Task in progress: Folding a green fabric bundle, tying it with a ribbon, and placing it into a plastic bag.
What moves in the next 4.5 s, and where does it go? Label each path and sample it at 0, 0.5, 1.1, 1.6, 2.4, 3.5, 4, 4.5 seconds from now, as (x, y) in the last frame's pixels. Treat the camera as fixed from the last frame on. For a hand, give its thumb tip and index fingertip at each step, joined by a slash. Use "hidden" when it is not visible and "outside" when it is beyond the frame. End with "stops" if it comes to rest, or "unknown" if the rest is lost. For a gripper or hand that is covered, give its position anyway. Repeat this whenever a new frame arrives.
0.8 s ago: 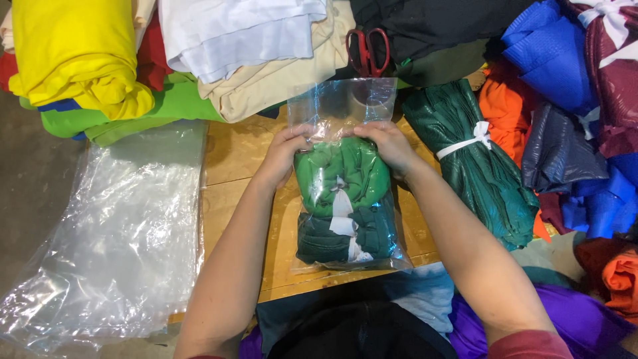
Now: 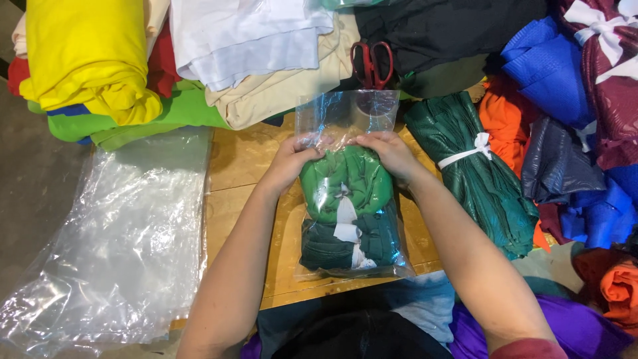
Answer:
clear plastic bag with green fabric bundles: (350, 191) (348, 194) (347, 195) (346, 196) (347, 197) (349, 201) (354, 207) (352, 206)
left hand: (326, 153)/(330, 136) (327, 155)/(330, 139) (330, 161)/(330, 151) (332, 159)/(331, 151) (331, 157)/(333, 147) (322, 146)/(322, 145) (323, 157)/(314, 132) (367, 200)/(371, 186)
right hand: (353, 140)/(348, 139) (349, 153)/(347, 141) (346, 149)/(343, 147) (352, 152)/(340, 138) (346, 153)/(343, 140) (358, 140)/(354, 122) (362, 132)/(356, 127) (363, 141)/(363, 139)

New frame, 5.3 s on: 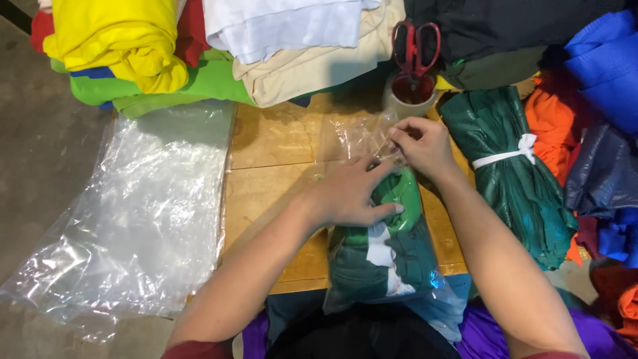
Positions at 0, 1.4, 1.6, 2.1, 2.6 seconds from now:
clear plastic bag with green fabric bundles: (379, 217) (374, 218) (374, 218) (375, 201) (375, 200)
left hand: (398, 210)/(397, 169) (376, 156)/(369, 139) (374, 155)/(367, 138) (335, 149)/(325, 158) (343, 155)/(343, 140)
right hand: (386, 135)/(384, 134) (384, 138)/(391, 134) (390, 155)/(389, 131) (398, 136)/(399, 125) (382, 148)/(380, 148)

